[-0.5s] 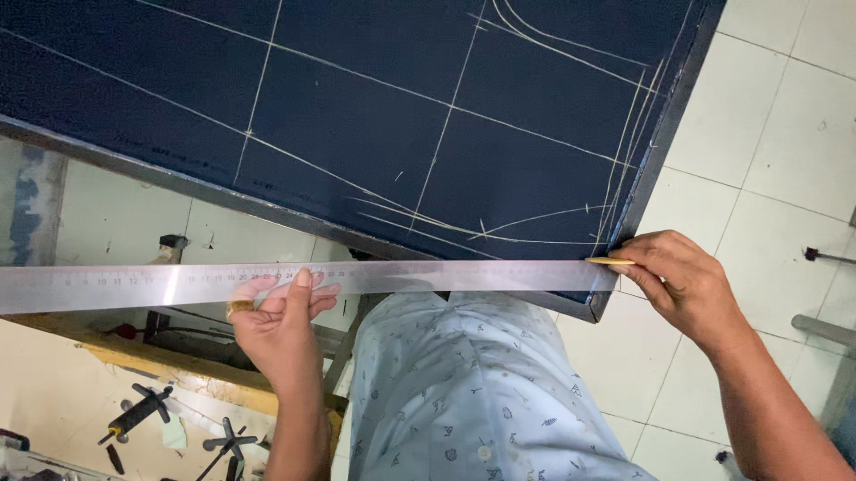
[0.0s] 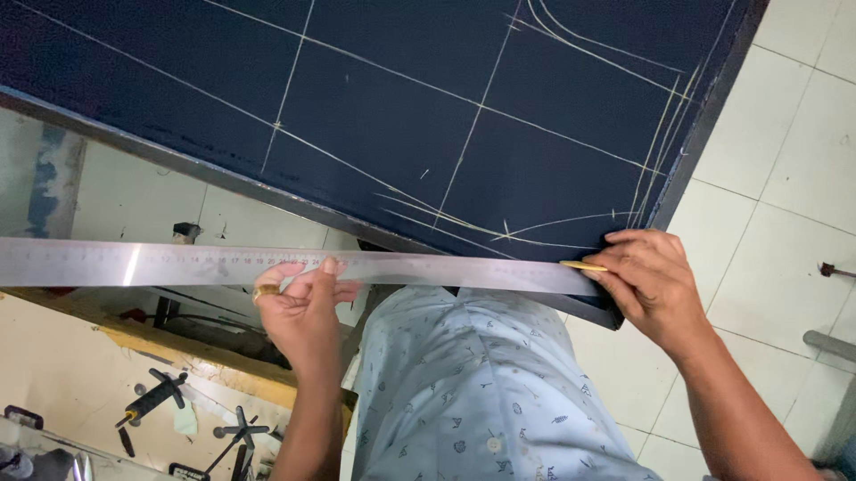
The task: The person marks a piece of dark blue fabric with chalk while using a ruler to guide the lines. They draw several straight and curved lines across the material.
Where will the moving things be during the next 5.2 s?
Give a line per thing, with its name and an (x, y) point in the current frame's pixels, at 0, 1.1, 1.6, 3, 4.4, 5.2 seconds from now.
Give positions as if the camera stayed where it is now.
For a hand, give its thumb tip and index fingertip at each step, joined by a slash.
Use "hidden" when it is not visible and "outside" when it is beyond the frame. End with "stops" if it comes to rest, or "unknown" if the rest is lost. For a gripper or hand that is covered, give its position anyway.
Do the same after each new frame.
long translucent ruler: (305, 267) (349, 216) (329, 196) (108, 84) outside outside
yellow tailor's chalk: (583, 266) (490, 244) (449, 229) (324, 166) (172, 87) (96, 48)
left hand: (324, 265)/(298, 274) (333, 197)/(321, 218) (303, 179)/(285, 188) (80, 58)/(66, 66) outside outside
right hand: (597, 271)/(587, 260) (492, 248)/(492, 241) (450, 233)/(452, 230) (325, 171)/(323, 166) (173, 97)/(175, 87) (99, 55)/(95, 49)

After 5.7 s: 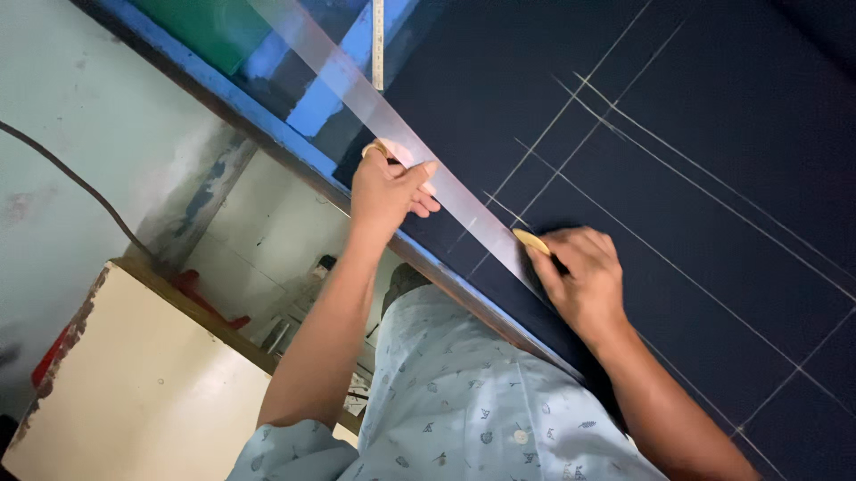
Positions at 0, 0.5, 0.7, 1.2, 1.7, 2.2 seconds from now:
long translucent ruler: (408, 150) (353, 192) (404, 206) (396, 226) (697, 315) (593, 287)
yellow tailor's chalk: (531, 242) (504, 252) (485, 226) (548, 335) (817, 337) (577, 250)
left hand: (431, 165)/(404, 160) (362, 189)/(337, 192) (388, 191)/(365, 197) (376, 206)/(367, 207) (701, 335)/(669, 338) (265, 108)/(252, 116)
right hand: (532, 247)/(537, 247) (504, 256)/(506, 257) (490, 233)/(494, 233) (562, 339)/(550, 360) (830, 330)/(829, 325) (582, 259)/(580, 266)

